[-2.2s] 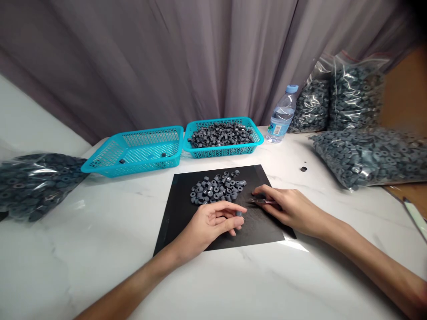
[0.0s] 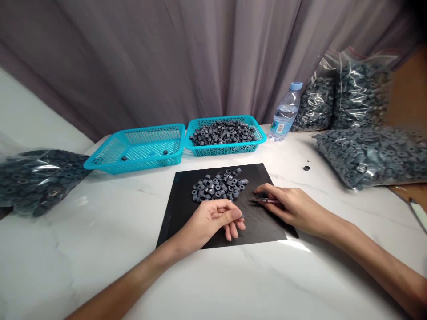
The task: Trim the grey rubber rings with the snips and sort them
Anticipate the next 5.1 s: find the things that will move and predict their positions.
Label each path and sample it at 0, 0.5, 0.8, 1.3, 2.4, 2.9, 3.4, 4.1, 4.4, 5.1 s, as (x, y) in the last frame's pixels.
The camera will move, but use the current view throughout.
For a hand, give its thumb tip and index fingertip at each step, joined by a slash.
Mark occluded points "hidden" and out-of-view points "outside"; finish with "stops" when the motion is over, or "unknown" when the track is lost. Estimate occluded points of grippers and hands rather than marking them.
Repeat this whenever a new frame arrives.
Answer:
grey rubber ring: (241, 219) (237, 214) (242, 217) (241, 216) (239, 214) (234, 209) (235, 204) (234, 209) stops
left hand: (244, 210)/(240, 222) (240, 204)/(237, 224) (244, 212)/(247, 221) (244, 216)/(247, 212) (242, 211)/(241, 214) (236, 202)/(233, 218) (238, 202)/(236, 208) (236, 209)/(244, 209) (237, 206)/(244, 206) (239, 210)/(243, 208)

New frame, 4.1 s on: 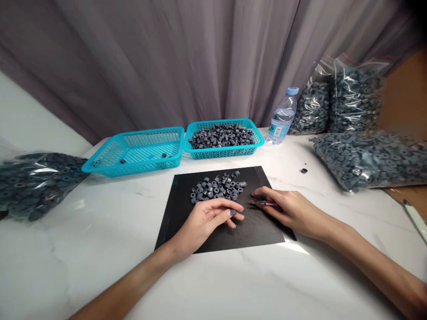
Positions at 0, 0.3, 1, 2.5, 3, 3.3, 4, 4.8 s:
grey rubber ring: (233, 212) (233, 209) (231, 210) (239, 218) stops
left hand: (235, 212)/(243, 212) (236, 209)/(243, 209) (238, 214)/(242, 211) (244, 226)/(242, 212) (243, 225)/(242, 215) (244, 226)/(241, 212) (242, 220)/(237, 213) (243, 222)/(238, 213)

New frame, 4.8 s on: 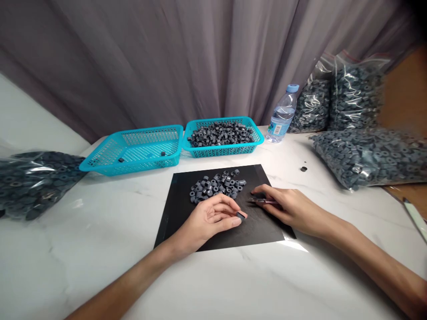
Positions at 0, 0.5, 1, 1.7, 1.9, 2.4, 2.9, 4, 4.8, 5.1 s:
left hand: (243, 220)/(237, 212) (241, 212)/(244, 213) (241, 219)/(244, 208) (243, 220)/(243, 216) (242, 219)/(241, 217) (243, 218)/(241, 215) (241, 213)/(239, 220) (244, 222)/(238, 218) (239, 212)/(239, 209) (240, 215)/(239, 211)

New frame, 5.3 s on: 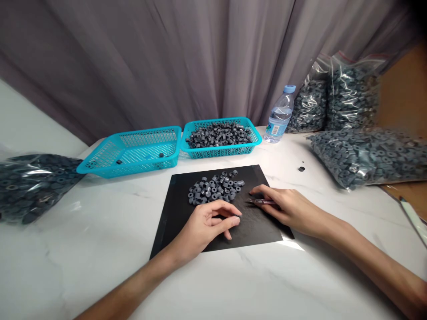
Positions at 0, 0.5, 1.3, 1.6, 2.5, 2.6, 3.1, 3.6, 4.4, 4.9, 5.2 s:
left hand: (241, 220)/(239, 217) (242, 222)/(241, 219) (242, 221)/(243, 217) (243, 225)/(243, 222) (245, 229)/(239, 227) (244, 230)/(240, 226) (245, 226)/(242, 225) (243, 220)/(240, 221) (244, 227)/(244, 222) stops

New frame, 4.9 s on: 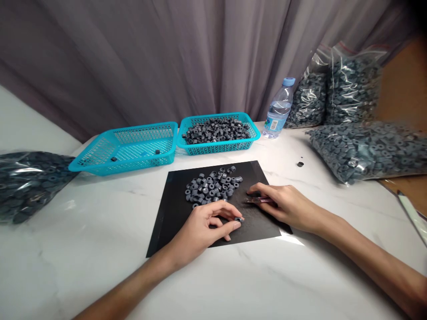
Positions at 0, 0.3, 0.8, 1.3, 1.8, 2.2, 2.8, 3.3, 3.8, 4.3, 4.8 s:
grey rubber ring: (240, 220) (239, 219) (236, 214) (233, 210) (231, 209) (235, 212) (233, 211) (236, 215) (238, 215) (239, 216) (239, 221)
small pink-handled snips: (258, 200) (257, 200) (257, 201) (257, 200) (258, 200) (258, 201) (258, 202) (257, 198) (254, 197) (251, 207) (253, 209)
left hand: (241, 224)/(239, 220) (242, 224)/(240, 219) (236, 213)/(239, 215) (238, 216)/(238, 211) (235, 211)/(236, 209) (236, 211)/(238, 210) (239, 216)/(237, 210) (239, 220)/(243, 211) (237, 219)/(246, 207) (237, 218)/(248, 206) (238, 225)/(246, 217)
right hand: (260, 202)/(250, 196) (260, 202)/(251, 196) (260, 202)/(251, 196) (259, 202)/(250, 197) (259, 202)/(250, 196) (260, 202)/(251, 197) (260, 203)/(250, 198) (255, 204)/(250, 198) (260, 199)/(250, 203) (258, 207)/(246, 208) (253, 212)/(247, 210)

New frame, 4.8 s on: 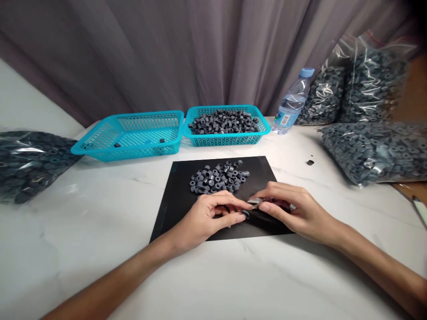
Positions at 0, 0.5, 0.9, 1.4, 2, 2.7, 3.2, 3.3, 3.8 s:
small pink-handled snips: (261, 204) (269, 212) (268, 215) stops
left hand: (245, 218)/(253, 211) (247, 218)/(258, 209) (244, 211)/(259, 210) (249, 226)/(260, 212) (252, 225)/(256, 211) (249, 220)/(257, 213) (250, 221)/(257, 211) (248, 220)/(257, 211) (246, 215)/(256, 206)
right hand: (261, 206)/(254, 204) (260, 212)/(263, 216) (260, 216)/(262, 220) (257, 220)/(264, 222) (261, 219)/(265, 222) (261, 219)/(262, 223) (261, 219)/(264, 222) (259, 220)/(264, 223) (256, 226)/(264, 223)

